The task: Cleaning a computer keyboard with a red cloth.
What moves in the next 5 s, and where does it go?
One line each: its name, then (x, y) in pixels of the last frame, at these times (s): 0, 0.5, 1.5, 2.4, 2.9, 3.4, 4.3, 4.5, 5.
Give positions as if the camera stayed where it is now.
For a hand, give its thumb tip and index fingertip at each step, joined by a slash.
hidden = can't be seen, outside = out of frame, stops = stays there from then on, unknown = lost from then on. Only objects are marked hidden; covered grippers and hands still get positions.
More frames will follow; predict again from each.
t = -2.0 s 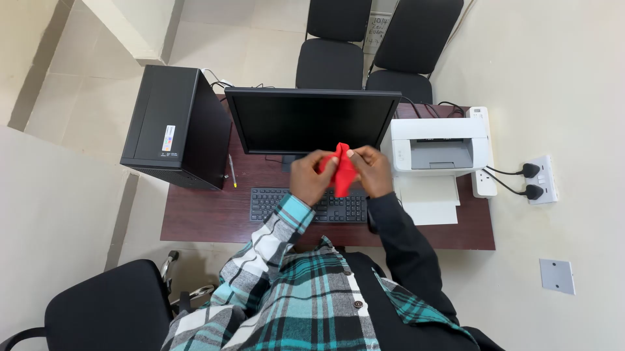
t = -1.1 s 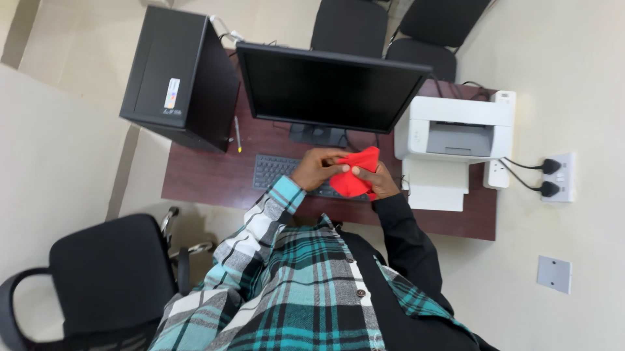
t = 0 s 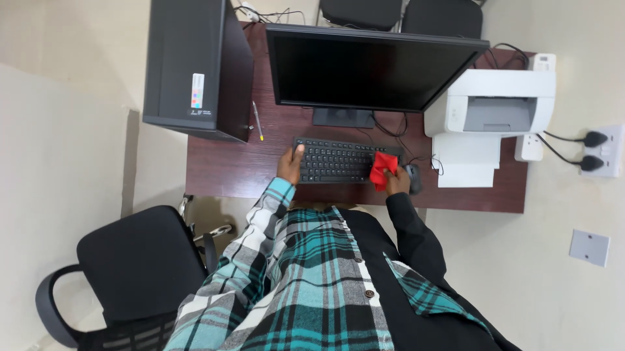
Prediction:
red cloth: (383, 168) (350, 145) (330, 151) (308, 138) (376, 157) (360, 149) (335, 140) (330, 165) (384, 150)
black computer keyboard: (347, 163) (334, 163) (356, 174) (325, 160) (333, 161) (333, 155) (336, 175) (351, 169) (352, 140)
left hand: (299, 147)/(300, 151) (303, 144)/(304, 156) (317, 156)/(315, 165) (281, 137)/(284, 143) (287, 138)/(286, 149) (292, 147)/(302, 157) (297, 163)/(323, 148) (306, 155)/(318, 143) (304, 132)/(314, 131)
right hand: (385, 169)/(387, 164) (354, 154)/(351, 142) (332, 157)/(329, 143) (315, 149)/(308, 143) (377, 160)/(378, 155) (361, 153)/(363, 144) (333, 141)/(335, 133) (332, 169)/(332, 159) (385, 157)/(383, 150)

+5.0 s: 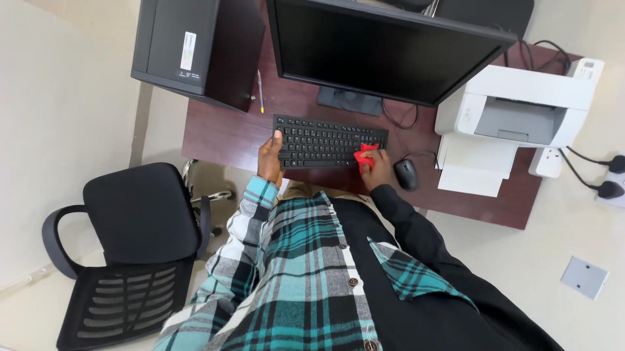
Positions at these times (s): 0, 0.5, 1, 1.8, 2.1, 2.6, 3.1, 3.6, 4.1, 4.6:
red cloth: (365, 155) (342, 150) (361, 151) (360, 139) (370, 149) (415, 165) (416, 183) (354, 185) (354, 177) (367, 146)
black computer keyboard: (329, 143) (321, 144) (323, 147) (325, 148) (323, 141) (300, 144) (297, 160) (272, 167) (278, 157) (272, 164)
left hand: (276, 133)/(290, 132) (265, 136)/(280, 135) (268, 139)/(282, 139) (321, 168)/(322, 165) (314, 156)/(314, 148) (279, 172)/(284, 172) (296, 187)/(311, 173) (293, 184)/(306, 173) (286, 178)/(298, 168) (297, 187)/(307, 180)
right hand: (366, 163)/(364, 156) (352, 164)/(339, 155) (366, 161)/(359, 147) (362, 144)/(360, 129) (375, 156)/(369, 139) (408, 166)/(404, 154) (409, 180)/(403, 170) (354, 190)/(355, 174) (353, 192)/(348, 170) (369, 142)/(370, 122)

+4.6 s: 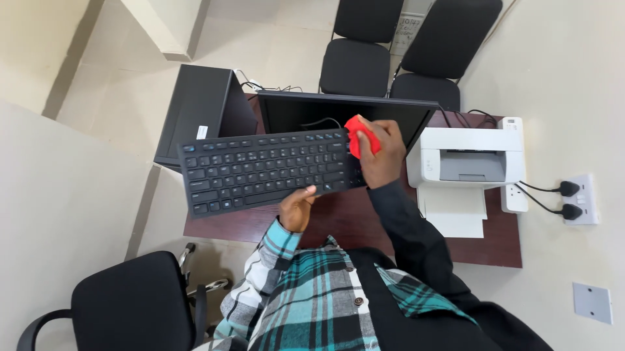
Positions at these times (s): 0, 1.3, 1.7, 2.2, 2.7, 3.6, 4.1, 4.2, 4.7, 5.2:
red cloth: (361, 137) (366, 155) (358, 132) (389, 162) (386, 155) (355, 173) (359, 166) (358, 155) (353, 169) (280, 163)
black computer keyboard: (285, 170) (267, 177) (272, 185) (275, 170) (271, 171) (281, 183) (274, 174) (287, 170) (288, 168) (316, 169)
left hand: (306, 189)/(315, 183) (281, 195)/(281, 183) (298, 201)/(296, 191) (297, 195)/(296, 189) (295, 188)/(292, 182) (305, 200)/(308, 194) (305, 194)/(305, 191) (310, 197)/(313, 194) (318, 202)/(320, 200) (334, 204)/(339, 193)
right hand: (362, 134)/(361, 116) (371, 166)/(365, 148) (366, 145)/(353, 134) (390, 166)/(387, 148) (392, 154)/(387, 135) (355, 168)/(353, 151) (362, 170)/(355, 151) (358, 159)/(355, 140) (353, 169)/(348, 151) (287, 168)/(261, 148)

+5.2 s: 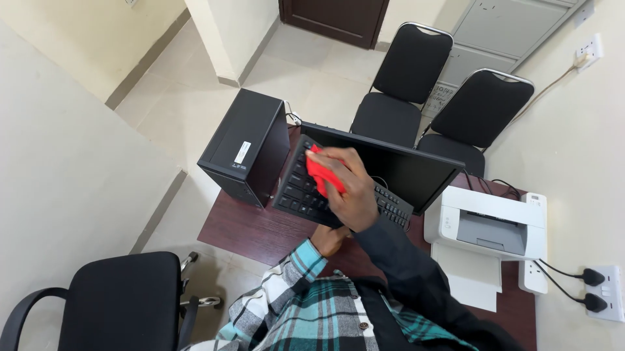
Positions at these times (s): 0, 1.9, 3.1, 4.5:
red cloth: (322, 172) (314, 210) (331, 189) (329, 198)
black computer keyboard: (342, 191) (335, 176) (312, 186) (312, 176)
left hand: (353, 227)/(360, 218) (334, 205)/(338, 198) (327, 222)/(327, 201) (290, 186)/(313, 180)
right hand: (326, 178)/(310, 154) (314, 222)/(299, 208) (342, 208)/(323, 192) (338, 212)/(325, 194)

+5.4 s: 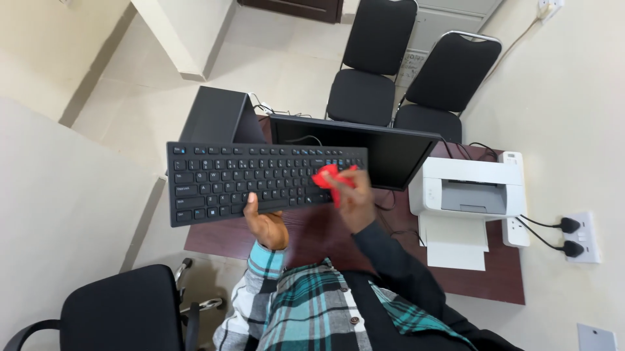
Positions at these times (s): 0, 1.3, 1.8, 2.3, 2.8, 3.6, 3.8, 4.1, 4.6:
red cloth: (332, 180) (366, 211) (338, 176) (365, 154) (350, 179) (349, 180) (376, 183) (354, 209) (328, 203)
black computer keyboard: (271, 179) (275, 178) (305, 185) (289, 191) (296, 187) (300, 193) (299, 190) (283, 183) (303, 187)
left hand: (251, 196)/(265, 191) (259, 193)/(269, 178) (315, 210)/(321, 205) (297, 218)/(302, 216) (300, 215)/(305, 215) (311, 224)/(316, 219) (300, 221)/(305, 217) (299, 210)/(301, 203) (303, 197)/(307, 186)
right hand: (340, 189)/(327, 175) (380, 188)/(370, 189) (345, 193)/(334, 178) (377, 162)/(365, 138) (347, 186)/(336, 172) (363, 181)/(348, 161) (384, 184)/(378, 163) (362, 199)/(367, 184) (334, 202)/(325, 186)

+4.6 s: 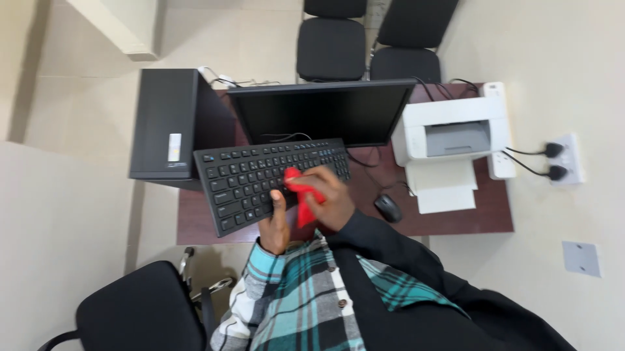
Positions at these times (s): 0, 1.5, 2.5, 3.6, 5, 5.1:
red cloth: (303, 195) (343, 196) (281, 190) (252, 190) (277, 165) (276, 166)
black computer keyboard: (274, 182) (258, 181) (239, 203) (282, 191) (294, 210) (289, 213)
left hand: (276, 194)/(279, 180) (228, 227)/(215, 154) (233, 253)/(241, 151) (265, 201)/(279, 154) (276, 217)/(284, 166) (269, 217)/(275, 162)
right hand: (309, 192)/(296, 178) (333, 181)/(328, 173) (298, 206)/(273, 178) (273, 177)/(236, 163) (280, 166)/(246, 144) (279, 175)/(250, 142)

